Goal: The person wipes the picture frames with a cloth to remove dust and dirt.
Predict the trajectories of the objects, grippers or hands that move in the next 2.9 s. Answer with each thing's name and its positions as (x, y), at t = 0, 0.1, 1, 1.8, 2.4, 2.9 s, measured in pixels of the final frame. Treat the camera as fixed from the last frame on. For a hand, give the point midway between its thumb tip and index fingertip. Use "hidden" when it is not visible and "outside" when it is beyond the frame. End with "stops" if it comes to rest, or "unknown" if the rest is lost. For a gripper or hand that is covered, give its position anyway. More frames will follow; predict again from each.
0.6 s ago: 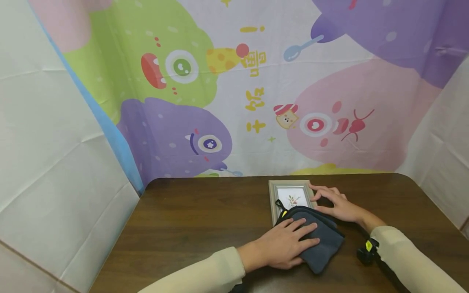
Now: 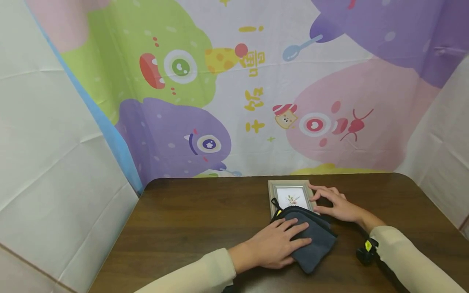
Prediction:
dark gray cloth: (306, 236) (303, 235) (291, 235) (281, 226) (261, 216) (241, 211)
left hand: (298, 245) (295, 245) (279, 238) (270, 223) (252, 210) (235, 203)

